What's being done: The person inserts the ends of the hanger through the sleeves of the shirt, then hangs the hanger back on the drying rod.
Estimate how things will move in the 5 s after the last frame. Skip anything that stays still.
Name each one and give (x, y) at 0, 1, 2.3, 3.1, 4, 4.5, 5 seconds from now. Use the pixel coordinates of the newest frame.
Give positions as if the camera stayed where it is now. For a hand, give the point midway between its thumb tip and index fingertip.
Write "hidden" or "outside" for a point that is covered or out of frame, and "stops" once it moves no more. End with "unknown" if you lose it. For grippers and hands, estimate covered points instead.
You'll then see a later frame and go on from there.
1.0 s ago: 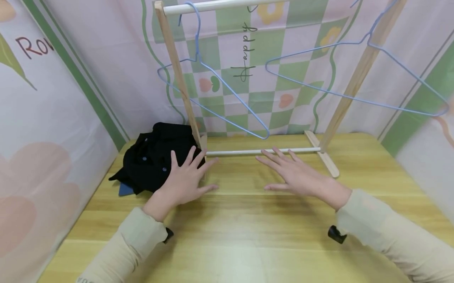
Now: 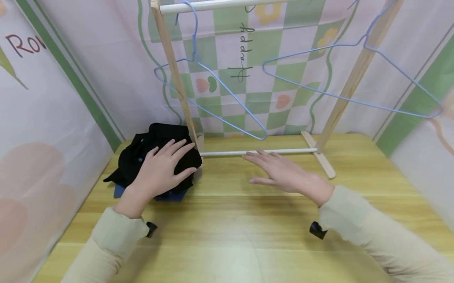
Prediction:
black button-up shirt: (152, 149) (152, 149) (152, 149) (155, 160) (153, 158) stops
left hand: (204, 158) (168, 146) (137, 149) (134, 154) (143, 155) (139, 155) (146, 156)
right hand: (256, 168) (233, 159) (214, 154) (207, 153) (196, 159) (190, 156) (189, 157)

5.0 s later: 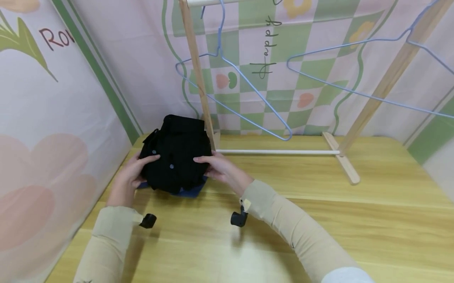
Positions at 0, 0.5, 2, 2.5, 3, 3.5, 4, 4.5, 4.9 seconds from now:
black button-up shirt: (176, 154) (175, 156) (175, 153) (175, 149) (179, 151) (180, 158) (188, 162) (199, 166) (209, 167)
left hand: (165, 151) (158, 155) (162, 153) (159, 146) (164, 151) (166, 155) (171, 156) (184, 159) (190, 160)
right hand: (206, 154) (207, 155) (208, 153) (210, 150) (215, 150) (217, 158) (225, 161) (237, 164) (247, 167)

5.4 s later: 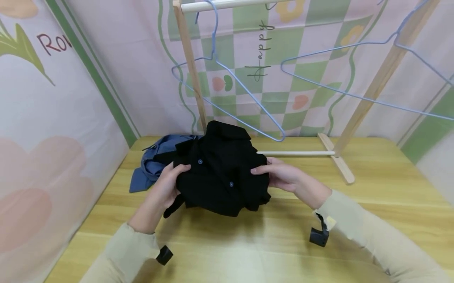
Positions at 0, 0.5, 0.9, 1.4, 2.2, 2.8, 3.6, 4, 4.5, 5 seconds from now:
black button-up shirt: (223, 170) (239, 173) (253, 178) (268, 187) (281, 198) (279, 203) stops
left hand: (200, 165) (216, 170) (233, 172) (249, 179) (262, 192) (261, 198) (250, 197) (243, 193) (241, 181) (243, 177)
right hand: (260, 170) (275, 173) (289, 177) (305, 187) (320, 199) (321, 196) (323, 195) (325, 195) (326, 187) (317, 176)

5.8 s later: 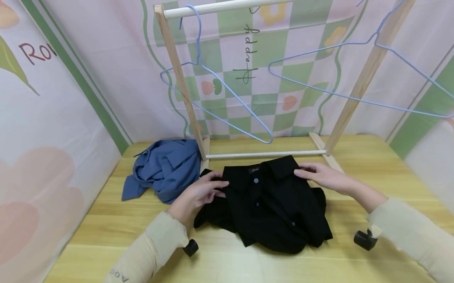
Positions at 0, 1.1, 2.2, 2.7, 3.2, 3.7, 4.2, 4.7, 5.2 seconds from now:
left hand: (236, 180) (240, 180) (238, 178) (238, 175) (238, 204) (237, 203) (235, 187) (232, 179) (229, 181)
right hand: (305, 168) (307, 170) (315, 166) (320, 162) (316, 177) (319, 197) (325, 192) (327, 187) (330, 185)

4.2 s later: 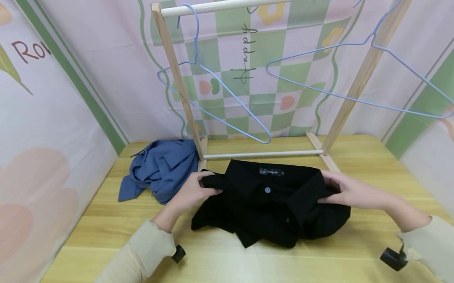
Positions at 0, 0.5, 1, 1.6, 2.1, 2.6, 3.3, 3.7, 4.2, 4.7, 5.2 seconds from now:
left hand: (233, 187) (230, 179) (227, 182) (227, 197) (224, 194) (232, 191) (248, 183) (248, 195) (242, 192) (238, 183) (232, 176)
right hand: (322, 192) (325, 187) (327, 184) (317, 184) (316, 177) (314, 179) (312, 180) (305, 184) (306, 189) (311, 182) (318, 178)

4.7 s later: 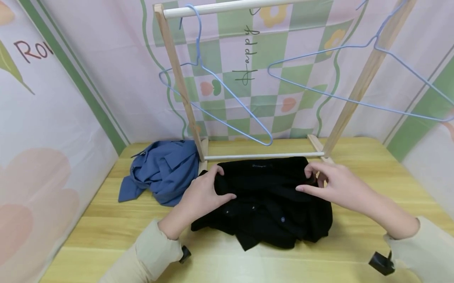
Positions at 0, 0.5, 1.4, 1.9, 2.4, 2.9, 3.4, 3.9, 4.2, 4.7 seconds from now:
left hand: (239, 185) (233, 177) (225, 186) (221, 172) (220, 184) (217, 183) (215, 174) (216, 174) (212, 171) (217, 172)
right hand: (312, 184) (319, 181) (327, 173) (330, 162) (322, 173) (329, 180) (331, 169) (318, 174) (325, 178) (330, 164)

